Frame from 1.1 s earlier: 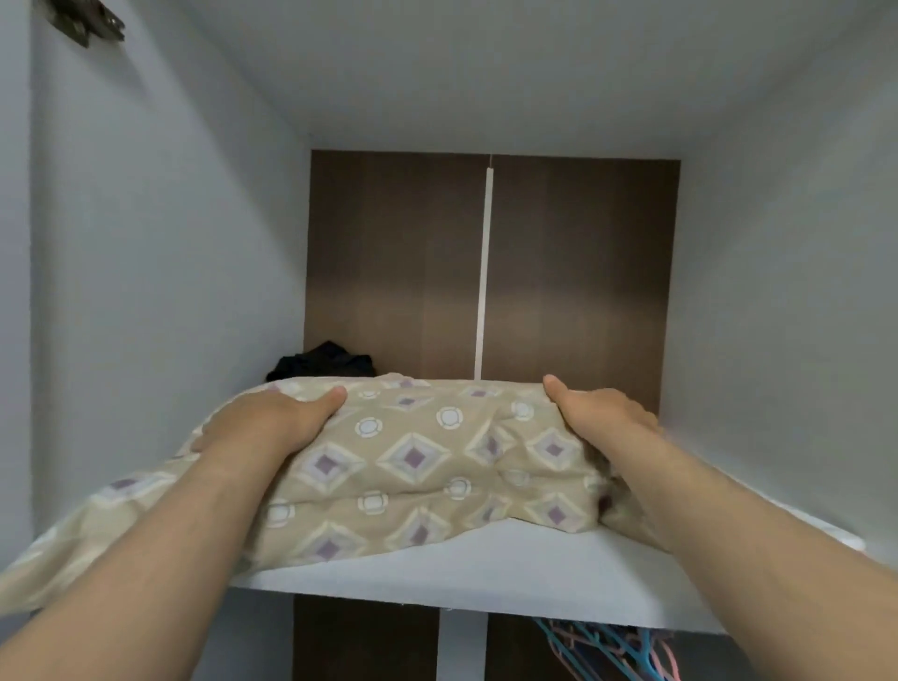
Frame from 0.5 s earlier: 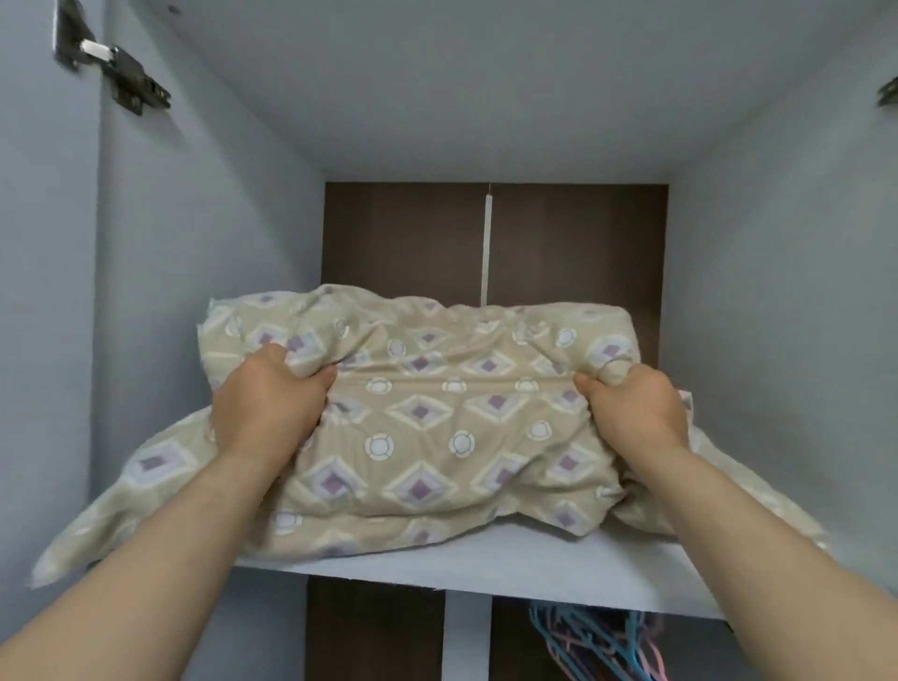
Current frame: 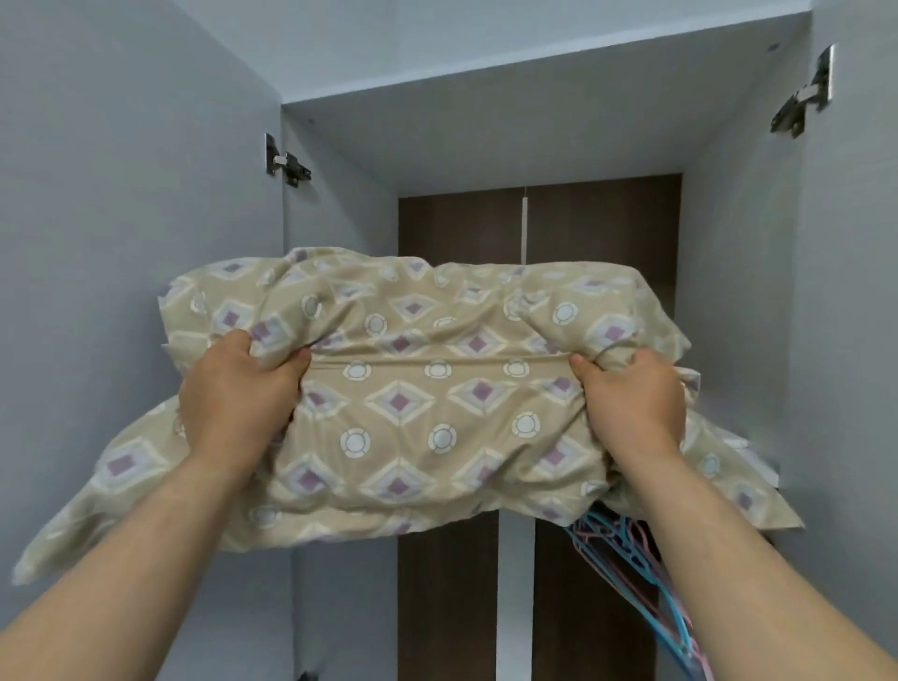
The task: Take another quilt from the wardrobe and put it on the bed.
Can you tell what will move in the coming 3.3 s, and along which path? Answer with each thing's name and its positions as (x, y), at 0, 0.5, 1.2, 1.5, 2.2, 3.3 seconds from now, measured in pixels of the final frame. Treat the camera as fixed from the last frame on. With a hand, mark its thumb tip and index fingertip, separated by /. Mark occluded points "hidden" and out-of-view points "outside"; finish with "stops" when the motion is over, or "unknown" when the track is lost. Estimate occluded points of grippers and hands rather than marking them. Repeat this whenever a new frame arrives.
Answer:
beige diamond-patterned quilt: (421, 396) outside hidden hidden hidden hidden
left hand: (305, 341)/(275, 357) outside unknown
right hand: (576, 349)/(609, 373) (416, 468)/(484, 509) unknown

